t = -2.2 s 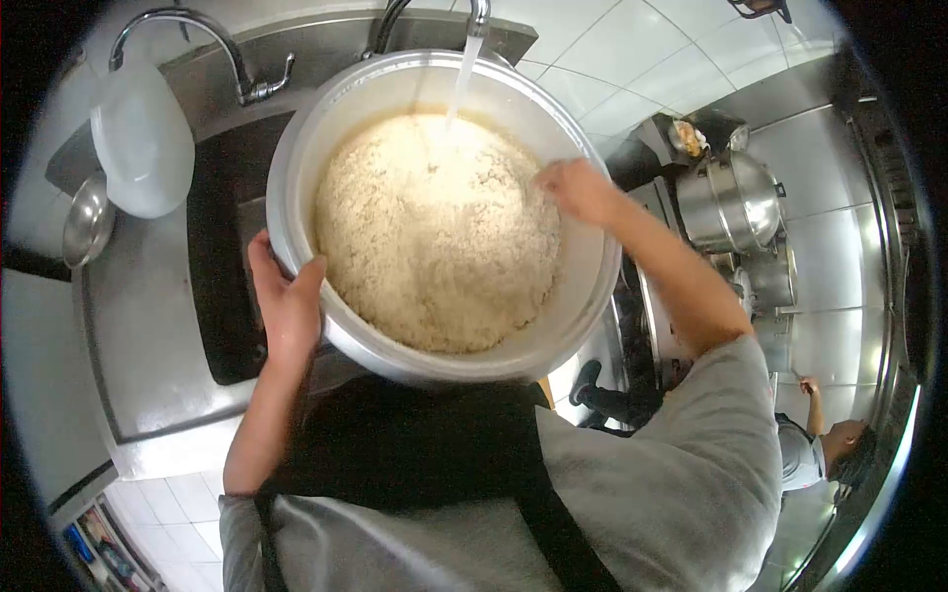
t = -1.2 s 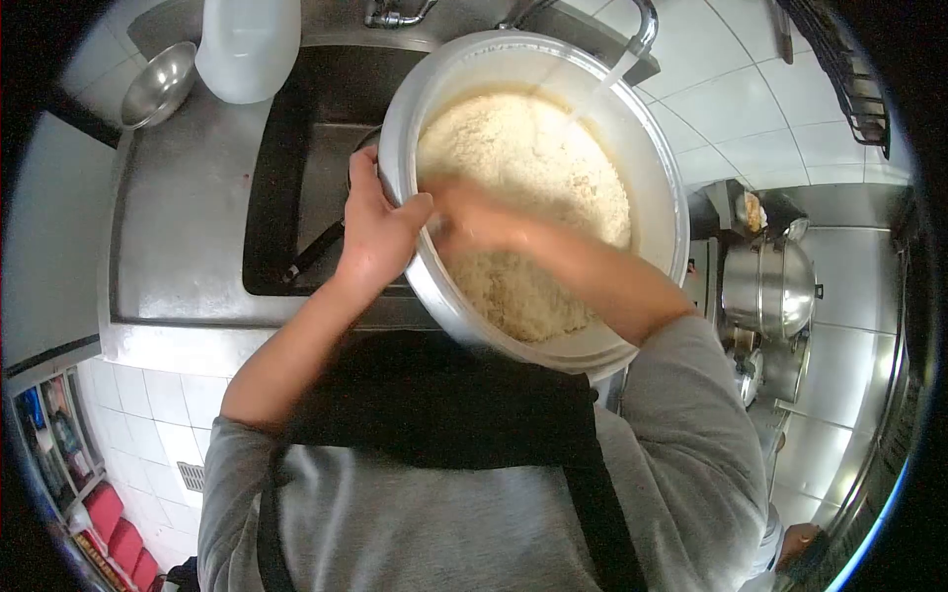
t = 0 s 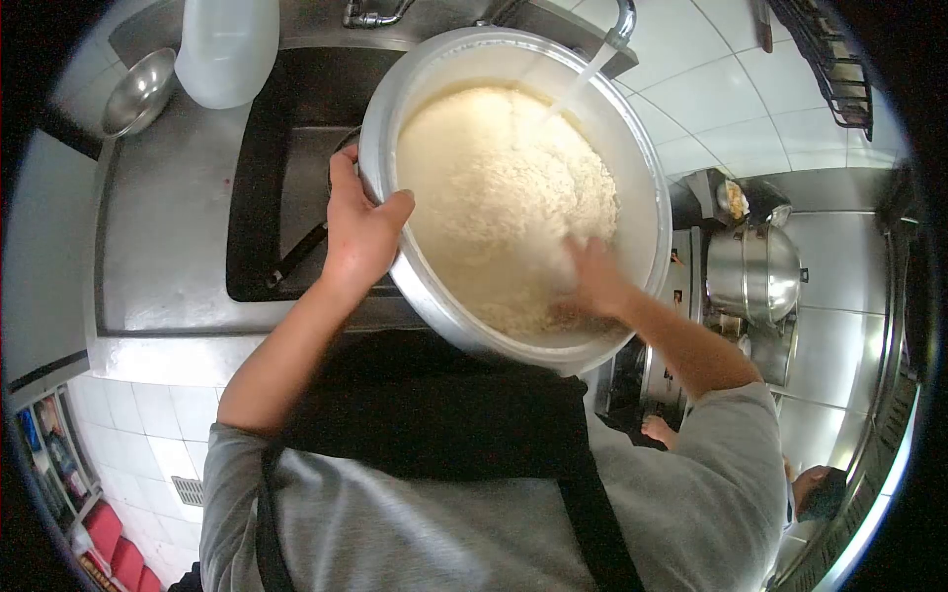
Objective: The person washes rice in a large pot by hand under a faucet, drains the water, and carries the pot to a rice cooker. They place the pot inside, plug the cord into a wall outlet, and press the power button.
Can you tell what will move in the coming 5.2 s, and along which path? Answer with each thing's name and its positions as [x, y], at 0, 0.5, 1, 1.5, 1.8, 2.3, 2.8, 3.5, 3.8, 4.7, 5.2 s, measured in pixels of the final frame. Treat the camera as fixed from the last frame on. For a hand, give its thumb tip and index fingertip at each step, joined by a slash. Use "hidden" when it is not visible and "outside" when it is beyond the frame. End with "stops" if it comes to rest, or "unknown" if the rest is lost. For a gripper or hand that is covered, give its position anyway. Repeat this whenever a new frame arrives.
left hand: [405, 193]/[370, 150] [404, 194]/[373, 151] [406, 196]/[375, 150] [408, 194]/[379, 149] [408, 197]/[381, 154] [403, 194]/[375, 152] [408, 192]/[379, 152] [408, 187]/[379, 154] [407, 186]/[376, 152] [563, 151]/[558, 146] [544, 41]/[543, 24]
right hand: [562, 296]/[567, 239] [575, 165]/[583, 146] [516, 300]/[479, 265] [471, 108]/[468, 102] [589, 231]/[604, 196] [586, 136]/[578, 138] [558, 55]/[537, 63] [575, 244]/[575, 234] [595, 138]/[575, 141] [611, 122]/[546, 140] [613, 122]/[543, 129]

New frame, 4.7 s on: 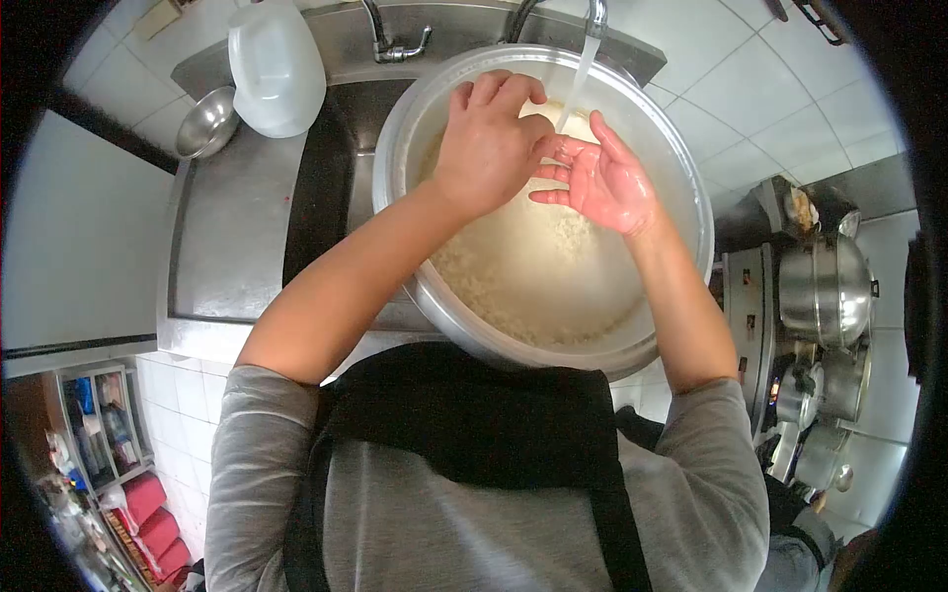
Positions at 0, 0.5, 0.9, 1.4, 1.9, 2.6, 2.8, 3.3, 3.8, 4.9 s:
left hand: [546, 146]/[541, 142] [453, 46]/[431, 34] [322, 228]/[339, 195] [342, 219]/[330, 178] [392, 161]/[394, 155] stops
right hand: [598, 112]/[533, 140] [603, 113]/[539, 132] [588, 119]/[542, 139] [569, 173]/[566, 164] [524, 145]/[554, 126] [609, 266]/[578, 254] [527, 218]/[510, 188] [568, 193]/[579, 162] [486, 233]/[500, 195] [647, 285]/[640, 289]

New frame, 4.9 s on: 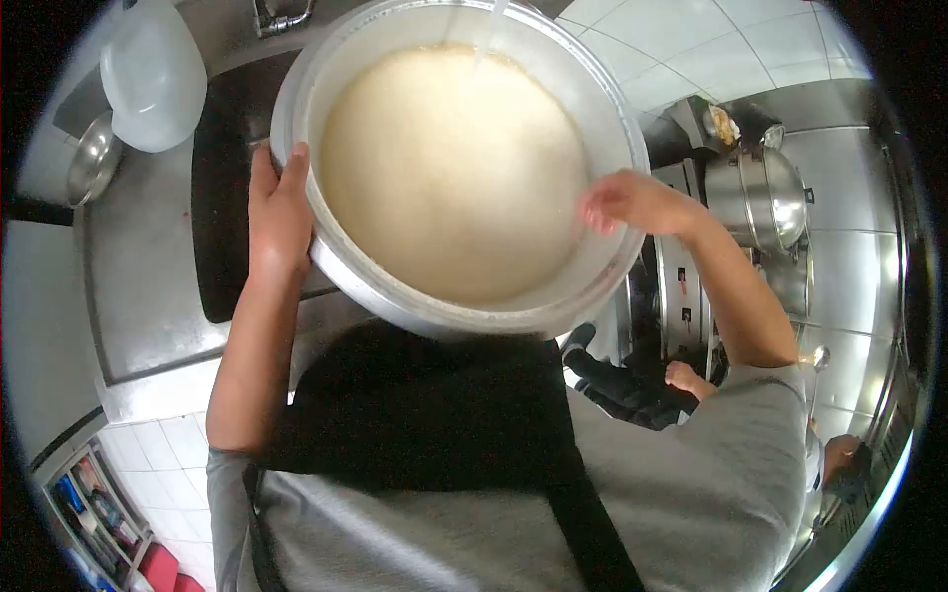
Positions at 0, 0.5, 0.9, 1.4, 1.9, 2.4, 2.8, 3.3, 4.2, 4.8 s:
large metal pot of rice: [461, 166] [456, 164] [458, 163] [460, 163] [485, 166] [487, 172] [479, 165] [486, 162] [481, 158] [481, 166]
left hand: [296, 145]/[293, 138] [288, 147]/[292, 136] [291, 147]/[288, 137] [289, 146]/[285, 134] [289, 153]/[279, 145] [299, 157]/[279, 146] [316, 153]/[292, 136] [310, 162]/[284, 141] [307, 160]/[281, 133] [320, 177]/[292, 139]
right hand: [595, 223]/[586, 227] [361, 224]/[361, 250] [461, 35]/[460, 44] [330, 154]/[332, 137] [551, 168]/[537, 146] [375, 227]/[348, 189] [533, 168]/[526, 136] [476, 199]/[457, 169] [532, 152]/[525, 135] [468, 69]/[456, 63]

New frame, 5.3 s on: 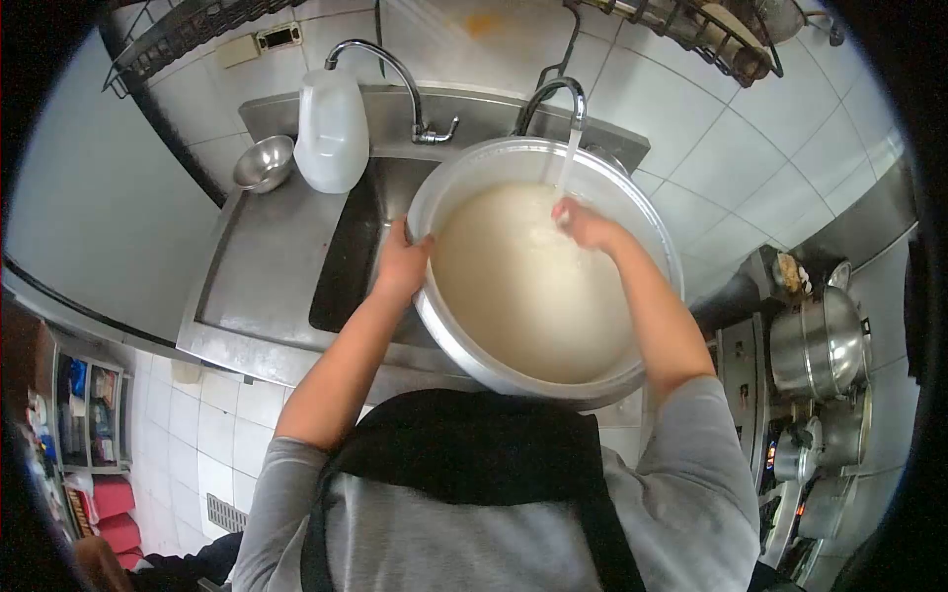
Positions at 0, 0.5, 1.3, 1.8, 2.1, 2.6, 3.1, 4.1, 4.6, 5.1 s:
large metal pot of rice: [545, 272] [553, 278] [552, 278] [549, 277] [547, 277] [557, 278] [534, 277] [559, 282] [550, 277] [526, 279]
right hand: [556, 221]/[556, 216] [589, 244]/[587, 234] [591, 236]/[595, 222] [589, 239]/[592, 225] [589, 231]/[595, 219] [605, 236]/[606, 217] [520, 223]/[543, 253] [496, 264]/[511, 256] [501, 255]/[515, 257] [501, 253]/[527, 266]

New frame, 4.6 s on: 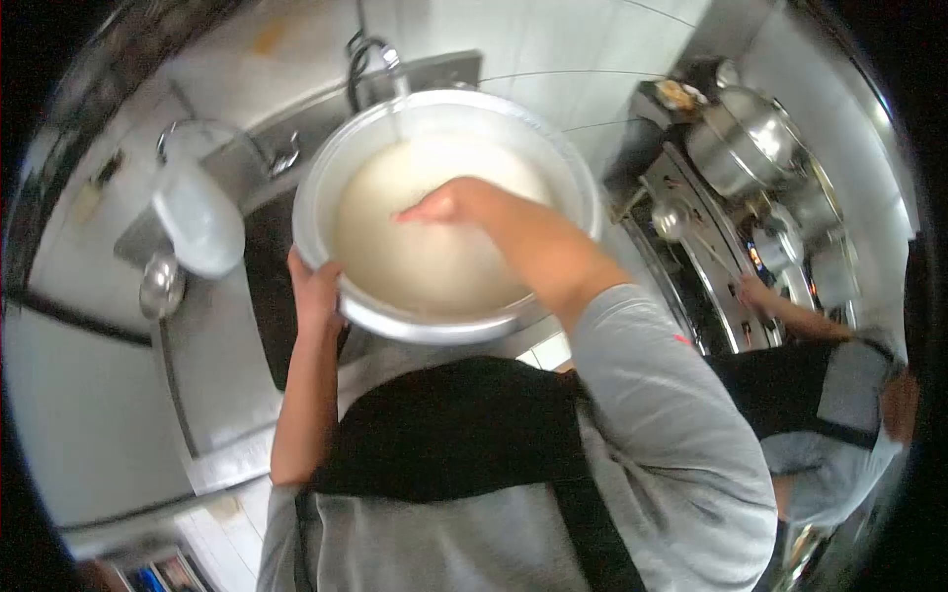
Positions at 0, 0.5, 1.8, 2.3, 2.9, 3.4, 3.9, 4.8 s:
large metal pot of rice: [447, 216] [427, 231] stops
left hand: [340, 264]/[309, 236] [336, 266]/[304, 242] [335, 266]/[292, 251] stops

